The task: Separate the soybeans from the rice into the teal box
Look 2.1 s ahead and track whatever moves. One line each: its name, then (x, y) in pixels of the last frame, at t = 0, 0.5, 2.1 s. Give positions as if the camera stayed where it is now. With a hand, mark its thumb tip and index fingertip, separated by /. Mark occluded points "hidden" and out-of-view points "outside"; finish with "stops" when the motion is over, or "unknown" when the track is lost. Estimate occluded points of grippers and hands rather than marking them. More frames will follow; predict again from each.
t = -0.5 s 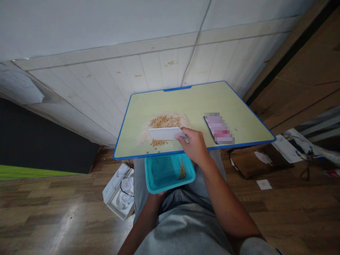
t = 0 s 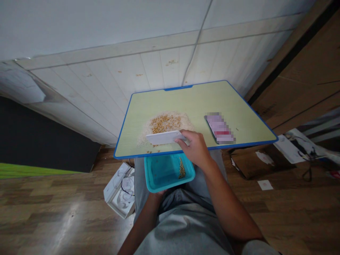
white scraper card: (165, 137) (158, 143) (169, 144)
right hand: (177, 140)/(178, 144) (170, 146)/(170, 149) (179, 148)/(179, 152)

